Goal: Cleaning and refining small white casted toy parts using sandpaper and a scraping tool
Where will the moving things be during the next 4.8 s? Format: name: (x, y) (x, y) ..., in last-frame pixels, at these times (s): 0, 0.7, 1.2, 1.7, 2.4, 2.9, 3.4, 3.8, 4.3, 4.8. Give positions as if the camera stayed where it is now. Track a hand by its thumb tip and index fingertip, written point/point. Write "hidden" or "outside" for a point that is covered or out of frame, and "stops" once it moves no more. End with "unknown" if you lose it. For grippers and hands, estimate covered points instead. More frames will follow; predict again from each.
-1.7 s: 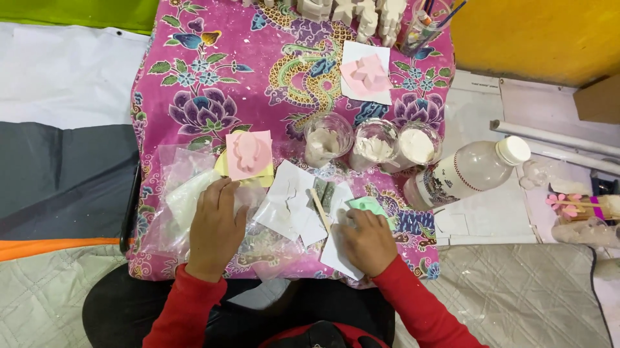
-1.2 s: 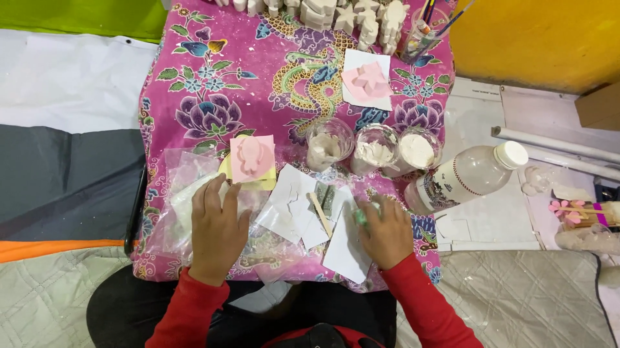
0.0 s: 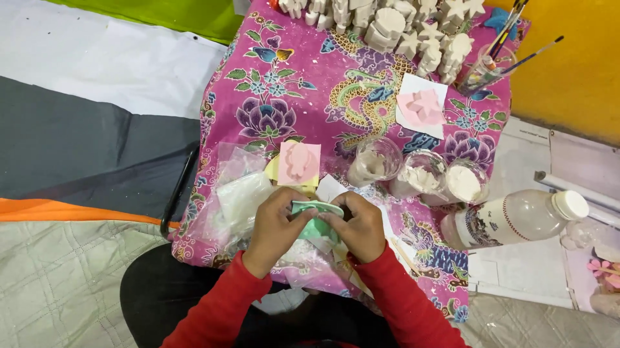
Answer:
green silicone mold: (316, 220) (316, 152) (296, 152) (302, 155) (301, 154) (293, 145) (292, 144) (286, 144) stops
pink silicone mold with rounded figure: (299, 163) (299, 163) (299, 163) (299, 163) (299, 163) (281, 160) (278, 157) (272, 162) stops
yellow silicone mold: (294, 187) (294, 187) (294, 187) (294, 187) (294, 187) (283, 177) (282, 176) (275, 174) (275, 175) (283, 175)
left hand: (321, 213)/(313, 200) (257, 160)/(264, 154) (263, 155)/(263, 143) (280, 139)/(277, 142) (286, 154)/(281, 155) (281, 145)/(275, 143) (277, 144)/(268, 141) (271, 139)/(266, 136) (270, 137)/(267, 136) (266, 132)/(259, 130)
right hand: (322, 216)/(333, 209) (323, 159)/(321, 161) (296, 168)/(298, 164) (326, 180)/(330, 159) (302, 173)/(316, 149) (296, 164)/(310, 139) (295, 167)/(309, 140) (280, 176)/(289, 156) (279, 176)/(287, 156) (283, 182)/(289, 153)

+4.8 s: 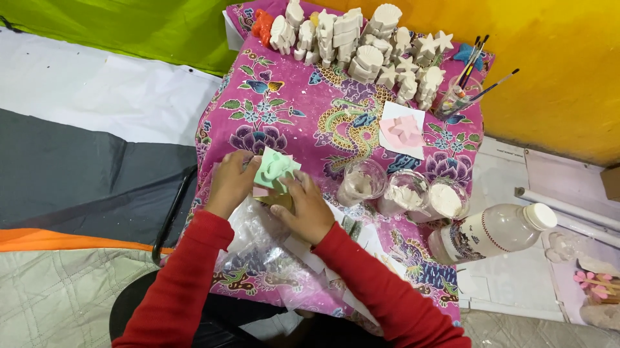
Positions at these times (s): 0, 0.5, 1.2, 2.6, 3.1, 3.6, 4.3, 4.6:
white plaster seashell cast: (386, 16) (386, 16) outside (318, 244) (317, 235) (325, 230) (317, 238) (320, 246)
left hand: (259, 160)/(252, 157) (249, 164)/(243, 151) (253, 179)/(251, 167) (322, 251)/(320, 236) (318, 238)/(316, 225) (324, 231)/(326, 218) (313, 240)/(325, 223) (315, 248)/(330, 231)
right hand: (276, 206)/(281, 178) (368, 47)/(363, 39) (385, 22)/outside (325, 246)/(326, 231) (393, 254)/(389, 244) (359, 236)/(368, 237) (382, 235)/(387, 227) (371, 235)/(376, 225)

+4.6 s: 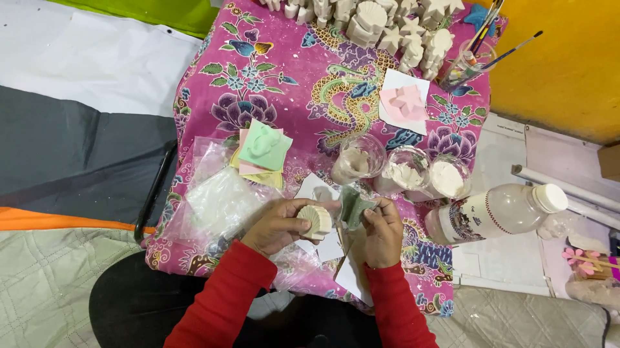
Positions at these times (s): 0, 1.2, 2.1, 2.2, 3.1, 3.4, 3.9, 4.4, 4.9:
white plaster seashell cast: (314, 220) (317, 222) (319, 225) (315, 213) (314, 201) (330, 195) stops
gray sandpaper piece: (356, 206) (348, 208) (352, 208) (362, 204) (328, 204) (340, 200) (343, 200) (344, 202) (344, 195)
left hand: (309, 223)/(324, 206) (312, 226)/(327, 207) (315, 225)/(328, 206) (311, 215)/(322, 198) (313, 201)/(318, 188) (331, 197)/(333, 182) stops
right hand: (367, 211)/(372, 201) (349, 215)/(351, 212) (352, 208)/(354, 206) (362, 207)/(363, 203) (333, 211)/(328, 205) (347, 205)/(341, 199) (349, 213)/(342, 203) (351, 217)/(344, 201) (353, 206)/(346, 196)

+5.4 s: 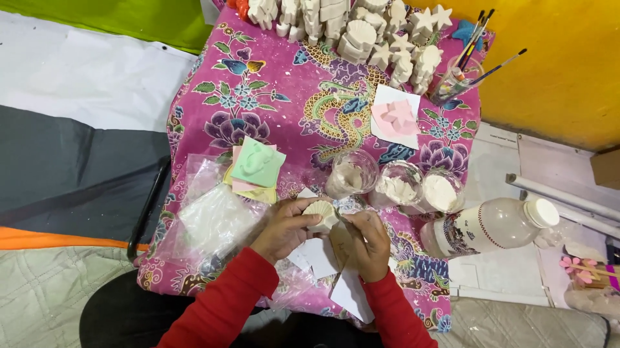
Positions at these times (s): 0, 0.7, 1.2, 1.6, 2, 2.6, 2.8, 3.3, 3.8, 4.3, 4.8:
gray sandpaper piece: (344, 211) (346, 212) (346, 216) (340, 215) (349, 210) (332, 217) (342, 206) (343, 206) (340, 205) (347, 206) (341, 209)
right hand: (348, 222)/(341, 215) (353, 227)/(347, 219) (348, 232)/(345, 220) (341, 233)/(340, 219) (348, 231)/(348, 217) (341, 222)/(331, 214) (347, 219)/(337, 209) (350, 222)/(340, 209) (347, 233)/(338, 212) (352, 223)/(342, 205) (346, 227)/(334, 210)

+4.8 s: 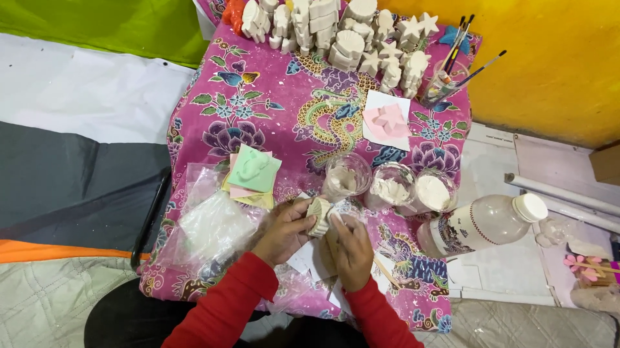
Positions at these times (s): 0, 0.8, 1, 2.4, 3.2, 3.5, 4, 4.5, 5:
left hand: (316, 217)/(324, 200) (317, 225)/(327, 202) (317, 224)/(327, 202) (313, 216)/(321, 204) (313, 218)/(322, 210) (313, 218)/(321, 209) (309, 216)/(309, 201) (313, 218)/(320, 200) (311, 215)/(320, 200)
right hand: (342, 229)/(330, 212) (342, 231)/(333, 205) (330, 232)/(331, 212) (340, 226)/(332, 214) (337, 235)/(326, 220) (345, 234)/(335, 219) (341, 232)/(334, 216) (331, 220)/(319, 207) (325, 224)/(317, 208)

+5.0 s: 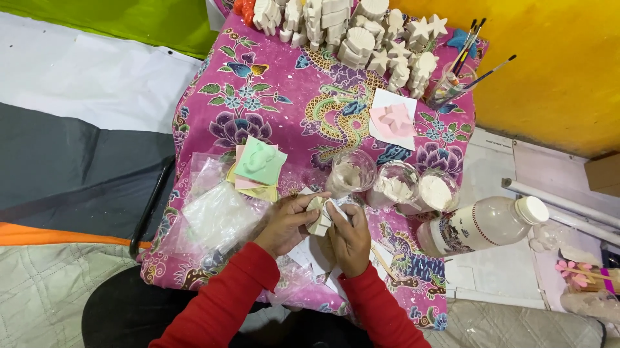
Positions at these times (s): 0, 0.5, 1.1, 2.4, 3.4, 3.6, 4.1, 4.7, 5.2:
gray sandpaper piece: (334, 205) (330, 216) (336, 205) (340, 208) (330, 217) (333, 219) (335, 224) (333, 201) (326, 215)
right hand: (332, 220)/(325, 204) (334, 228)/(324, 210) (334, 222)/(330, 204) (343, 226)/(335, 213) (339, 230)/(326, 217) (340, 234)/(329, 220) (340, 238)/(334, 221) (332, 222)/(333, 198) (329, 233)/(327, 207)

